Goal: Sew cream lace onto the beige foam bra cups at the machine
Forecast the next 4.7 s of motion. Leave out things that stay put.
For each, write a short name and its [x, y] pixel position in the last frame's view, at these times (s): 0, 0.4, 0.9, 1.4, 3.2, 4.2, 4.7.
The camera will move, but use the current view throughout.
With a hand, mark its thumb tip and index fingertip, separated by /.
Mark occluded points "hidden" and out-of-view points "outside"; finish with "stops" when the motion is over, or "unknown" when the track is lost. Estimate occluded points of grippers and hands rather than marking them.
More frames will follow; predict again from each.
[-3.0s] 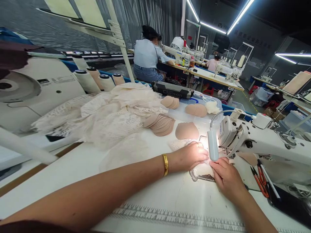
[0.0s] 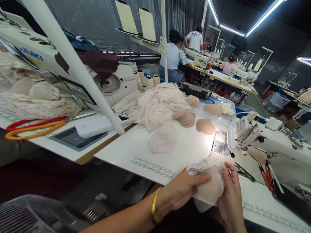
beige foam bra cup with cream lace attached: [209, 184] [210, 174] [210, 174] [211, 173] [219, 167] [218, 163] [217, 162]
left hand: [211, 176]/[215, 163] [209, 166]/[210, 158] [210, 158]/[209, 158] [214, 160]/[214, 158] [206, 161]/[212, 169] [211, 158]/[209, 159] [210, 154]/[210, 157]
right hand: [227, 170]/[225, 165] [218, 176]/[223, 162] [218, 173]/[223, 162] [218, 173]/[224, 162] [231, 161]/[223, 160] stops

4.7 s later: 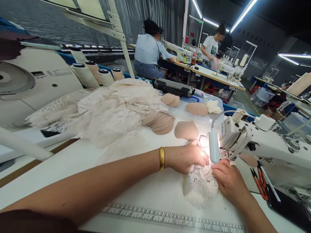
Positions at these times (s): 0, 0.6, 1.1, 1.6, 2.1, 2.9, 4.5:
beige foam bra cup with cream lace attached: [203, 176] [203, 174] [205, 169] [204, 166] [205, 163] [209, 166] [208, 164]
left hand: [193, 168]/[193, 173] [191, 161]/[196, 167] [194, 158]/[199, 164] [195, 161]/[198, 164] [195, 180]/[195, 169] [185, 163]/[190, 171] [193, 156]/[197, 163]
right hand: [219, 172]/[213, 178] [220, 171]/[212, 173] [224, 163]/[218, 157] [219, 171]/[214, 164] [216, 173]/[211, 170] [225, 171]/[220, 174] [224, 163]/[223, 162]

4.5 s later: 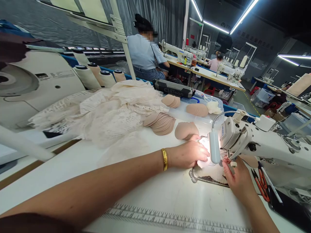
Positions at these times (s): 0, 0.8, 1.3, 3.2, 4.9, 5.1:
beige foam bra cup with cream lace attached: [209, 164] [209, 162] [210, 161] [205, 141] stops
sheer cream lace piece: [125, 148] [125, 148] [125, 148] [122, 159] [176, 197] [177, 200]
left hand: [194, 157]/[198, 164] [194, 158]/[207, 166] [199, 162]/[198, 164] [118, 157]/[113, 158] unknown

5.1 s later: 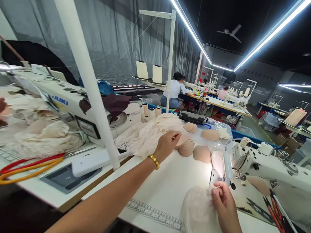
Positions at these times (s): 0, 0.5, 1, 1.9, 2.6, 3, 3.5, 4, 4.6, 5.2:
sheer cream lace piece: [199, 210] [203, 215] [209, 203] [212, 194] [216, 186] [216, 185] [217, 185] [217, 186] [217, 185] [212, 176]
beige foam bra cup: [181, 139] [207, 190] [209, 191] [211, 194] [215, 186] [215, 185] [216, 185] [217, 184] [217, 182] [214, 185]
black thread snips: [258, 210] [258, 210] [258, 210] [258, 210] [258, 210] [258, 210] [258, 210] [258, 210] [258, 210] [256, 203]
left hand: [183, 136]/[183, 138] [204, 179]/[203, 180] [213, 191]/[211, 184] [210, 191]/[207, 195] [215, 192]/[212, 189] [216, 191]/[212, 191] [217, 189]/[211, 190] [220, 184]/[218, 185] [221, 180]/[219, 183] [214, 183]/[209, 185]
right hand: [215, 186]/[213, 186] [222, 188]/[221, 185] [224, 192]/[221, 182] [229, 194]/[217, 190] [228, 195]/[220, 194] [228, 196]/[221, 197] [227, 193]/[220, 189] [228, 188]/[223, 187] [228, 188]/[223, 186] [254, 198]/[252, 196]

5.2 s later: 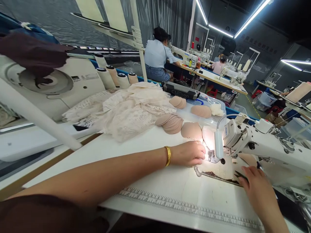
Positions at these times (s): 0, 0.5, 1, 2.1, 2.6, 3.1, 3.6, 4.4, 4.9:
sheer cream lace piece: [200, 155] [201, 168] [200, 169] [201, 169] [202, 169] [199, 168] [196, 174] [189, 195] [190, 198]
beige foam bra cup: [202, 164] [198, 168] [198, 168] [199, 169] [199, 169] [198, 172] [196, 177] [191, 198] [192, 199]
black thread snips: [242, 177] [214, 174] [209, 171] [210, 172] [211, 173] [228, 173] [234, 174] stops
left hand: [202, 161]/[197, 163] [199, 171]/[196, 173] [198, 171]/[194, 173] [198, 171]/[195, 173] [198, 171]/[194, 173] [196, 168]/[195, 172] [185, 177]/[187, 176] [184, 174]/[189, 176] [188, 179]/[193, 175]
right hand: [241, 173]/[239, 171] [212, 176]/[215, 178] [210, 171]/[213, 178] [210, 172]/[214, 178] [211, 171]/[217, 179] [226, 171]/[228, 174] [206, 169]/[207, 159] [209, 189]/[217, 170] [202, 195]/[211, 172]

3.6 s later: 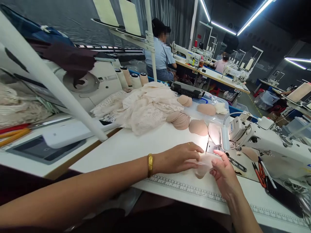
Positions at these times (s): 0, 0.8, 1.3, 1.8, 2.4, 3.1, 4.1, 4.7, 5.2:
sheer cream lace piece: [204, 164] [199, 180] [200, 182] [203, 181] [205, 180] [207, 184] [212, 177] [212, 175] [214, 168]
beige foam bra cup: [204, 166] [201, 182] [202, 183] [205, 182] [207, 181] [212, 163] [215, 161] [215, 159] [216, 156]
left hand: [195, 166]/[196, 165] [194, 162]/[198, 165] [200, 165]/[202, 164] [206, 167]/[208, 167] [210, 166]/[210, 166] [200, 170]/[201, 175] [209, 167]/[207, 169] [208, 165]/[206, 168] [207, 157]/[205, 159]
right hand: [213, 159]/[213, 152] [216, 175]/[221, 162] [211, 180]/[216, 163] [211, 179]/[221, 163] [213, 178]/[222, 164] [218, 159]/[213, 162] [226, 161]/[219, 161] [225, 161]/[218, 159] [225, 161]/[217, 159]

